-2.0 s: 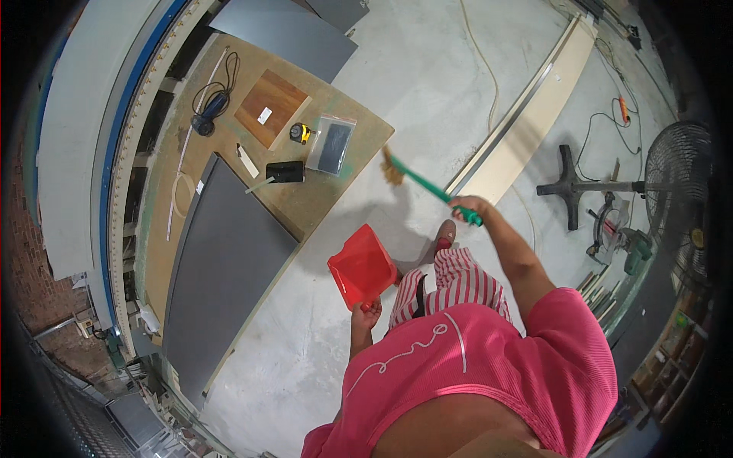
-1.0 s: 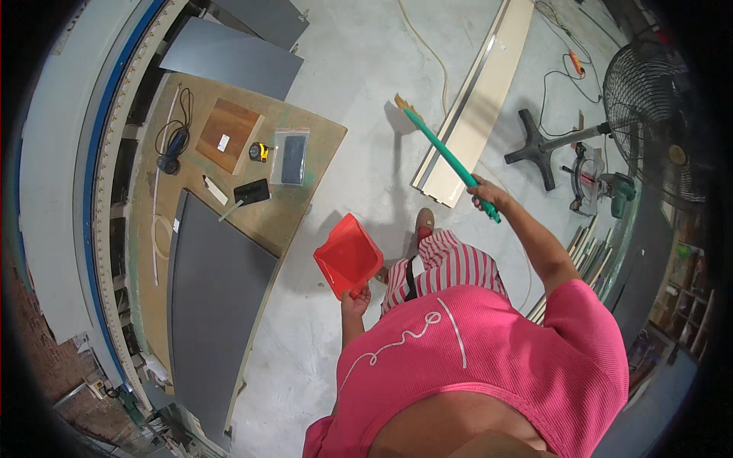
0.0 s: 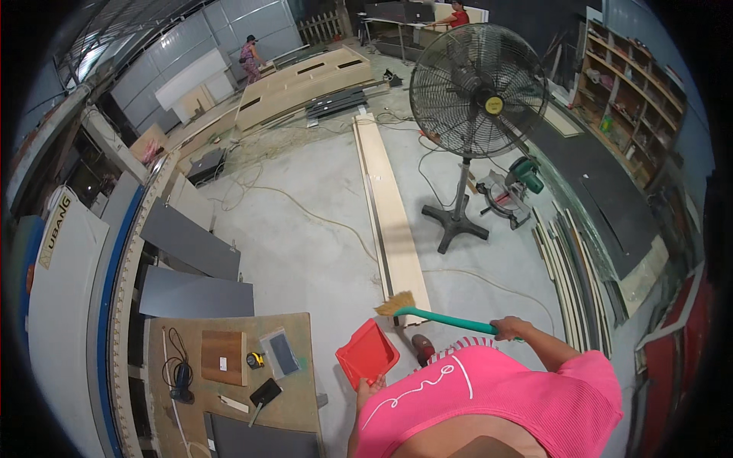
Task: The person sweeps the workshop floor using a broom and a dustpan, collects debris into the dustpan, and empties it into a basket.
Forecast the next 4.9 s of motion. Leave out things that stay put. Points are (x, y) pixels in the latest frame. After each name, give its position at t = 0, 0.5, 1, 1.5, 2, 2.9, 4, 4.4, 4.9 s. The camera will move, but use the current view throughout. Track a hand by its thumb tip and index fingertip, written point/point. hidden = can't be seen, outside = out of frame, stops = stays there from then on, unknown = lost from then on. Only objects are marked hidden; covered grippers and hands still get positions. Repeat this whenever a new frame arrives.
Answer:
green-handled broom: (441, 318) (480, 352) (488, 372) (487, 363) (488, 345) (487, 341) (468, 342) (392, 297) (372, 282)
red plastic dustpan: (368, 356) (376, 399) (367, 410) (364, 379) (351, 355) (345, 339) (341, 300) (328, 286) (315, 277)
left hand: (364, 379)/(374, 377) (377, 404)/(388, 405) (366, 425)/(380, 424) (363, 399)/(372, 399) (352, 375)/(362, 373) (347, 362)/(358, 359) (337, 325)/(346, 326) (324, 311)/(333, 313) (309, 304)/(318, 304)
right hand: (497, 340)/(497, 332) (522, 385)/(524, 380) (509, 394)/(513, 392) (514, 392)/(516, 391) (516, 363)/(519, 363) (516, 360)/(519, 358) (482, 359)/(484, 361) (415, 319)/(415, 318) (380, 294)/(382, 295)

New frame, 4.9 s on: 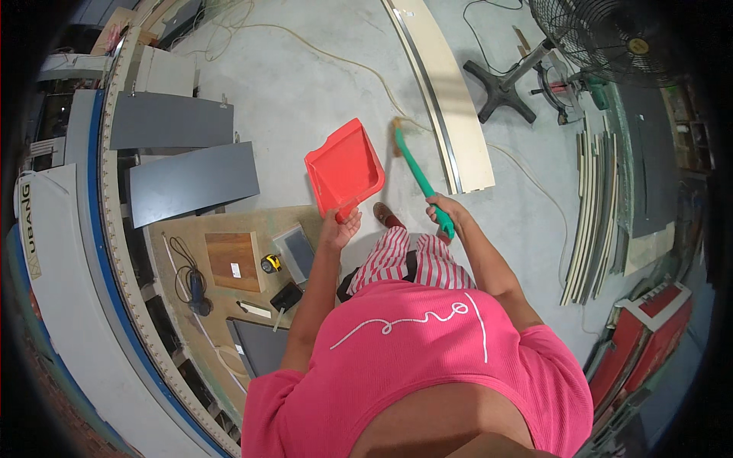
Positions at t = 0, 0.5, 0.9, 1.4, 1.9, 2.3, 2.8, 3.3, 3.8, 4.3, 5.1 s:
green-handled broom: (421, 180) (448, 216) (422, 189) (416, 186) (408, 160) (375, 118) (405, 104) (355, 70) (413, 117) (352, 87) (340, 70)
red plastic dustpan: (345, 168) (341, 166) (337, 169) (301, 171) (294, 174) (297, 163) (321, 155) (320, 156) (308, 154) (302, 158) (261, 160)
left hand: (338, 209)/(349, 206) (339, 203)/(351, 200) (333, 204)/(346, 201) (309, 208)/(322, 203) (303, 212)/(318, 206) (310, 199)/(322, 192) (339, 189)/(352, 183) (344, 188)/(357, 181) (336, 187)/(350, 179) (328, 185)/(341, 176) (282, 181)/(292, 173)
right hand: (430, 201)/(431, 200) (452, 239)/(454, 238) (442, 218)/(442, 217) (429, 206)/(433, 207) (416, 181)/(417, 180) (399, 135)/(398, 132) (413, 117)/(415, 117) (402, 82)/(395, 80) (433, 101)/(435, 103) (390, 72)/(385, 73) (365, 72)/(364, 73)

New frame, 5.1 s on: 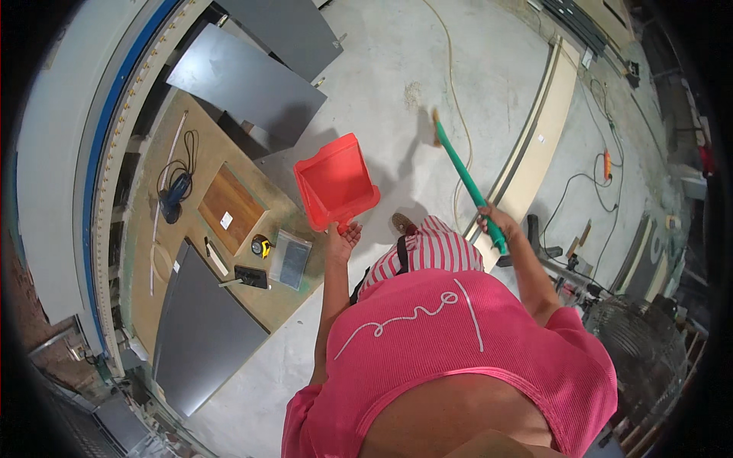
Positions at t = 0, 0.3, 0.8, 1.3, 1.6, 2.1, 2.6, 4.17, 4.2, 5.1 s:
green-handled broom: (466, 179) (455, 153) (414, 139) (432, 89) (410, 101) (354, 98) (342, 84) (367, 53) (363, 55) (330, 46)
red plastic dustpan: (336, 183) (334, 187) (321, 166) (327, 164) (335, 175) (308, 165) (287, 142) (289, 92) stops
left hand: (336, 222)/(350, 222) (332, 226)/(347, 227) (324, 200)/(338, 199) (334, 191)/(345, 189) (342, 199)/(353, 194) (321, 192)/(329, 187) (290, 162)/(301, 157) (285, 109)/(295, 109) (284, 110)/(295, 110) (282, 118)/(296, 117)
right hand: (479, 208)/(477, 202) (459, 155)/(463, 162) (442, 157)/(437, 153) (465, 95)/(460, 96) (446, 103)/(437, 104) (375, 96)/(375, 100) (367, 84)/(365, 88) (402, 57)/(409, 60) (402, 58)/(410, 59) (338, 49)/(343, 55)

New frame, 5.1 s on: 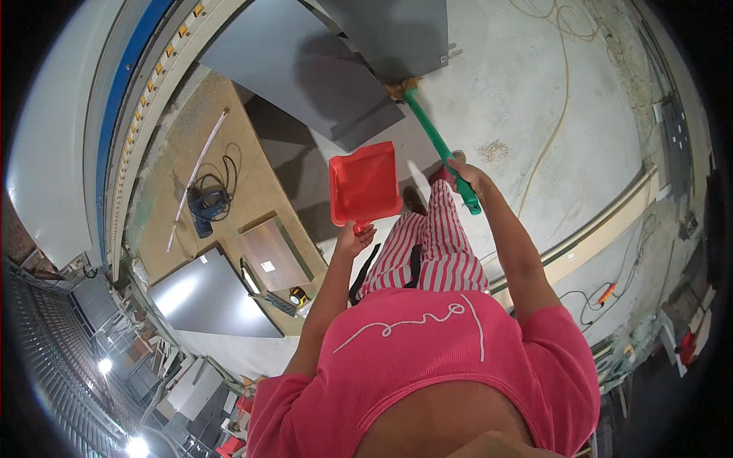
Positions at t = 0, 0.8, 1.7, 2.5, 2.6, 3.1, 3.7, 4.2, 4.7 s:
green-handled broom: (439, 144) (458, 149) (480, 180) (516, 169) (491, 156) (530, 135) (543, 130) (503, 240) (485, 208)
red plastic dustpan: (364, 184) (359, 194) (368, 190) (375, 163) (377, 158) (385, 143) (421, 113) (480, 72) (507, 56)
left hand: (349, 220)/(364, 222) (351, 225)/(365, 228) (352, 220)/(365, 227) (356, 194)/(368, 200) (359, 188)/(371, 195) (365, 180)/(377, 185) (392, 143)/(402, 153) (450, 77)/(454, 91) (470, 39)/(467, 53)
right hand: (448, 161)/(448, 171) (474, 172)/(477, 179) (492, 221)/(501, 208) (528, 213)/(532, 199) (513, 204)/(515, 190) (539, 176)/(543, 165) (544, 172)/(544, 168) (456, 284)/(456, 283) (473, 193)/(468, 194)

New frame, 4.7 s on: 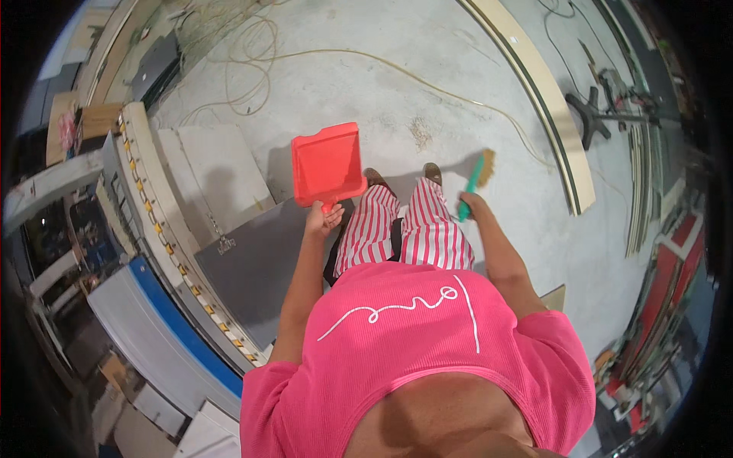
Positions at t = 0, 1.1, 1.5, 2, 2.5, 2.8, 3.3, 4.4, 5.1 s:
green-handled broom: (473, 183) (509, 187) (409, 131) (453, 164) (434, 153) (387, 141) (406, 168) (463, 115) (356, 84)
red plastic dustpan: (328, 165) (327, 177) (315, 179) (318, 174) (319, 172) (317, 172) (316, 169) (324, 132) (322, 173)
left hand: (319, 203)/(332, 203) (312, 208)/(322, 211) (308, 213)/(319, 215) (308, 208)/(320, 208) (306, 204)/(318, 206) (304, 201)/(316, 204) (302, 197)/(313, 201) (311, 175)/(323, 175) (325, 202)/(338, 199)
right hand: (459, 195)/(460, 201) (497, 187)/(499, 189) (404, 160)/(412, 151) (456, 202)/(458, 195) (420, 176)/(422, 176) (399, 172)/(401, 165) (395, 183)/(399, 187) (423, 120)/(424, 120) (370, 110)/(371, 112)

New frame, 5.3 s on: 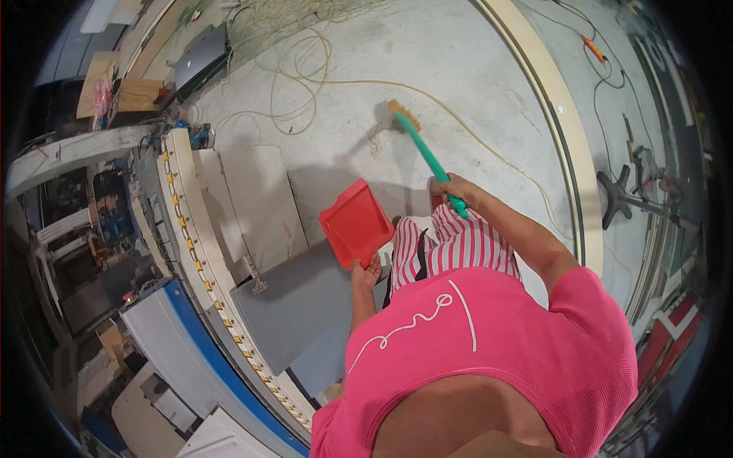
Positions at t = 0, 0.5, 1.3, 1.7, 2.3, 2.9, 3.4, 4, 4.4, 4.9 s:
green-handled broom: (428, 157) (411, 149) (427, 237) (418, 182) (407, 193) (342, 178) (307, 162) (358, 155) (377, 127) (399, 156)
red plastic dustpan: (356, 224) (371, 242) (390, 290) (387, 281) (372, 263) (340, 227) (323, 214) (319, 209) (320, 205) (329, 194)
left hand: (357, 258)/(370, 256) (379, 273)/(389, 268) (406, 313)/(413, 308) (402, 306)/(409, 300) (386, 291)/(397, 286) (350, 257)/(360, 250) (320, 231)/(321, 223) (311, 215)/(311, 205) (315, 211)/(315, 202) (334, 206)/(338, 198)
right hand: (439, 188)/(440, 191) (419, 162)/(427, 167) (458, 229)/(454, 227) (455, 184)/(449, 178) (451, 189)/(441, 182) (365, 173)/(374, 177) (332, 162)/(341, 166) (389, 157)/(392, 164) (403, 155)/(405, 144) (431, 179)/(430, 171)

